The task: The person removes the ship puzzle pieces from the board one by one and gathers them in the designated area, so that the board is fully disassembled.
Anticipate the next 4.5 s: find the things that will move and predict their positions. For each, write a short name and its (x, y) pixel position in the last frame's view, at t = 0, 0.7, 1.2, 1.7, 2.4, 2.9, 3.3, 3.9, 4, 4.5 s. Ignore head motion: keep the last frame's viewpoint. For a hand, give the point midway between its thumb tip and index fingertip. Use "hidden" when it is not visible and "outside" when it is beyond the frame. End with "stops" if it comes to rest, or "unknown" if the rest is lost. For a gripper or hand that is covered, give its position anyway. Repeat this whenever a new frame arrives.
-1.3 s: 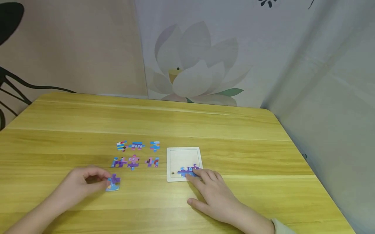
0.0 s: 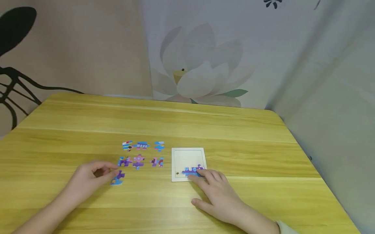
left hand: (116, 172) (151, 178) (173, 170) (182, 171) (184, 173) (183, 173) (184, 172) (184, 169) (184, 169) (181, 172)

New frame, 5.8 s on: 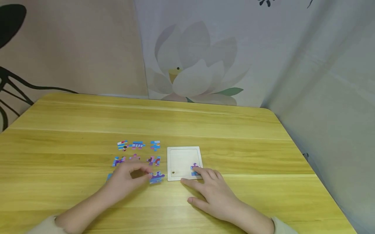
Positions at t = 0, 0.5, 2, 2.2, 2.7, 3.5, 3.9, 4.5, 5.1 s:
blue and purple edge puzzle piece with portholes: (156, 177) (149, 178) (132, 179) (131, 178) (132, 178) (127, 175) stops
left hand: (149, 175) (141, 176) (125, 176) (126, 175) (126, 175) (144, 174) (158, 170) (171, 164) (182, 163)

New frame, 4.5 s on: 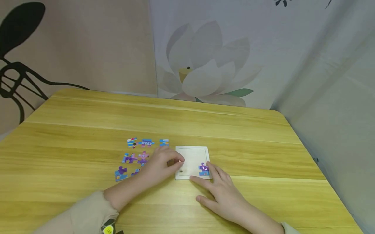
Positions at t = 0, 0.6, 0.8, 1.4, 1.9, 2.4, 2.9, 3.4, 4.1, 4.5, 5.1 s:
blue and purple corner puzzle piece with white dots: (204, 170) (204, 170) (204, 170) (204, 170) (203, 170) (203, 170) (203, 169) (202, 168) (189, 169) (177, 170) (163, 173)
left hand: (180, 163) (191, 163) (195, 165) (200, 169) (199, 168) (199, 168) (198, 166) (198, 163) (186, 163) (175, 165) (161, 168)

